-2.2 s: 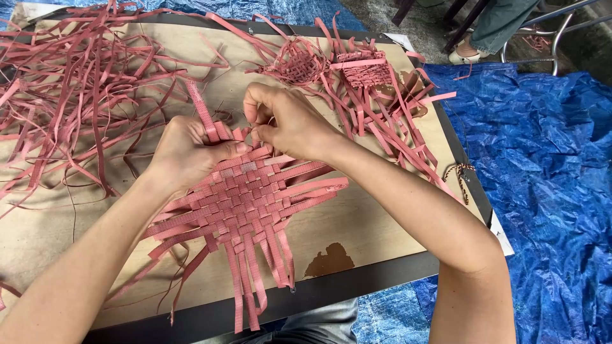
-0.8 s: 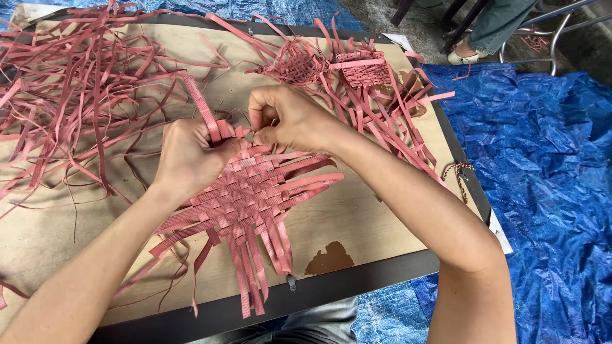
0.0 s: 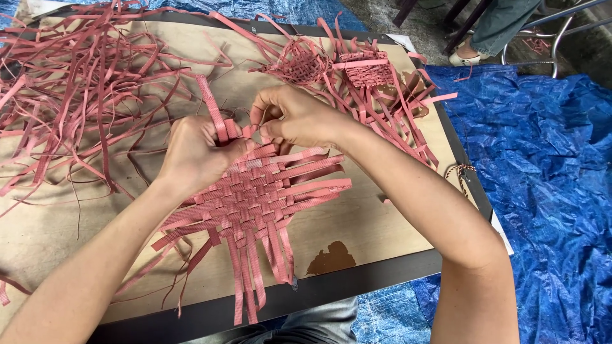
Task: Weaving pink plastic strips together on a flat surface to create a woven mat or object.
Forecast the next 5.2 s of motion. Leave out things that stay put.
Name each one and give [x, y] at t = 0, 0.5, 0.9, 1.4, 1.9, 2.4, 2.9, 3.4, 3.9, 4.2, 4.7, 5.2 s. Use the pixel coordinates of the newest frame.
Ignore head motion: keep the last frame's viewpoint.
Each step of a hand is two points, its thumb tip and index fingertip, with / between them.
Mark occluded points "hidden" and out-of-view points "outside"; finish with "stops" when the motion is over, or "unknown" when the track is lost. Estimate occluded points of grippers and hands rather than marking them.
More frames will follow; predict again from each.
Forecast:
pink woven mat with long loose strip ends: [242, 195] [241, 201] [242, 204] [242, 204] [237, 205] stops
left hand: [248, 144]/[242, 150] [247, 149]/[244, 154] [243, 154]/[241, 158] [243, 157]/[241, 161] [243, 155]/[245, 156] [245, 154]/[247, 159] [252, 153]/[254, 152] [247, 159]/[245, 159] [258, 163]/[255, 161] [255, 165]/[254, 161] [257, 163]/[258, 159] [258, 163]/[257, 155]
right hand: [263, 132]/[252, 125] [265, 138]/[255, 128] [264, 149]/[263, 134] [268, 148]/[273, 145] [263, 158]/[262, 148] [260, 160]/[253, 143] [266, 165]/[259, 146] [270, 170]/[261, 148] [267, 173]/[263, 157] [264, 170]/[263, 153] [265, 171]/[262, 159] [264, 168]/[257, 162]

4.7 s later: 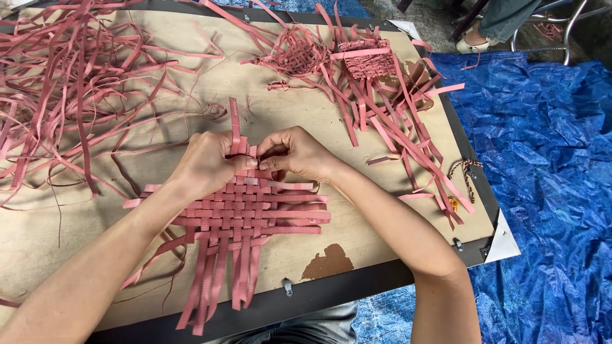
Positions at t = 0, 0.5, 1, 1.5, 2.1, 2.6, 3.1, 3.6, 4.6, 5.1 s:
pink woven mat with long loose strip ends: [232, 206] [232, 208] [233, 208] [229, 209] [226, 210] [227, 199] [226, 203] [241, 140] [216, 114] [220, 123]
left hand: [251, 162]/[252, 157] [252, 161]/[250, 153] [253, 162]/[252, 157] [251, 166]/[247, 167] [248, 166]/[249, 164] [226, 146]/[234, 147] [227, 142]/[229, 145] [10, 7]/[63, 3] [238, 142]/[234, 160] [237, 156]/[231, 155]
right hand: [260, 169]/[257, 157] [259, 166]/[251, 160] [260, 165]/[258, 164] [260, 163]/[265, 171] [255, 184]/[256, 172] [257, 170]/[262, 162] [256, 172]/[260, 164] [298, 120]/[300, 116] [263, 143]/[265, 140] [359, 95]/[288, 101]

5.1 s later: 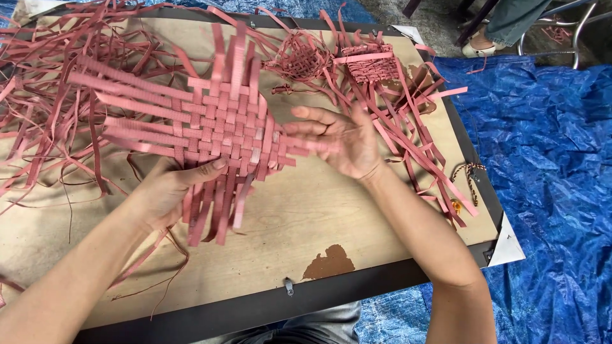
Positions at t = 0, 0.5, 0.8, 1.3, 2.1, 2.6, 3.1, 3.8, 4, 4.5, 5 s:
pink woven mat with long loose strip ends: [226, 127] [242, 160] [244, 160] [242, 181] [248, 184] [248, 179] [255, 181] [260, 181] stops
left hand: [241, 159]/[236, 158] [218, 171]/[229, 165] [193, 158]/[180, 125] [264, 201]/[266, 170] [277, 214]/[277, 179] [278, 213]/[272, 175] [276, 217]/[255, 170] [278, 216]/[280, 171] [278, 217]/[279, 171] [278, 219]/[277, 164] [281, 219]/[275, 163]
right hand: [360, 100]/[291, 106] [280, 167]/[274, 157] [284, 174]/[277, 163] [284, 196]/[298, 202] [281, 156]/[279, 152] [284, 167]/[266, 142] [297, 203]/[274, 150] [298, 205]/[280, 150] [301, 190]/[289, 152] [297, 191]/[282, 149] [297, 161]/[301, 150]

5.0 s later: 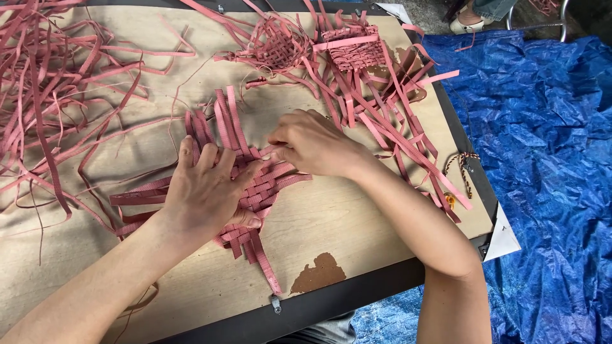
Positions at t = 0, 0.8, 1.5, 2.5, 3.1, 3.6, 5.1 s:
right hand: [274, 163]/[279, 151] [282, 179]/[280, 188] [274, 193]/[272, 183] [282, 209]/[288, 205] [309, 181]/[305, 178] [310, 161]/[309, 161] [300, 145]/[298, 139]

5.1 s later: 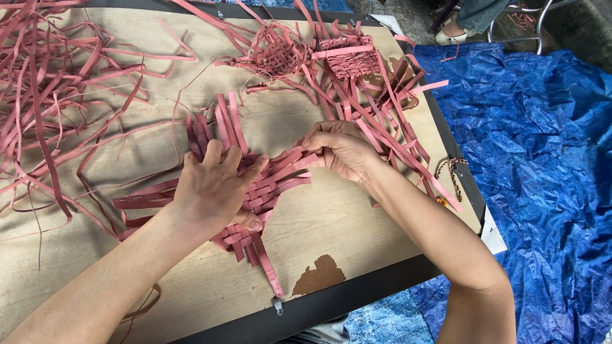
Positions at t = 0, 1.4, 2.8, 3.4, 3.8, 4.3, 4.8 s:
left hand: [262, 234]/[262, 161] [264, 231]/[263, 163] [261, 226]/[259, 164] [263, 231]/[262, 164] [265, 234]/[276, 164] [264, 231]/[277, 176] [265, 231]/[278, 178]
right hand: [304, 146]/[302, 141] [308, 178]/[286, 164] [310, 163]/[302, 157] [298, 198]/[294, 194] [289, 206]/[282, 200] [300, 206]/[302, 189] [310, 184]/[300, 191]

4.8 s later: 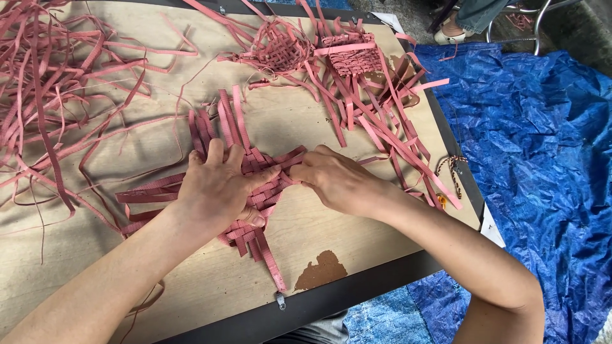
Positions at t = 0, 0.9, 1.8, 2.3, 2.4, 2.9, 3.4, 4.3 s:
left hand: [263, 229]/[277, 176] [263, 227]/[277, 173] [263, 229]/[276, 174] [265, 227]/[278, 175] [264, 230]/[277, 174] [262, 230]/[276, 177] [264, 229]/[274, 171] [261, 227]/[259, 160]
right hand: [309, 181]/[299, 189] [308, 176]/[301, 173] [310, 181]/[303, 176] [311, 183]/[302, 182] [308, 188]/[301, 190] [292, 193]/[293, 187] [289, 201]/[286, 189] [289, 199]/[285, 186]

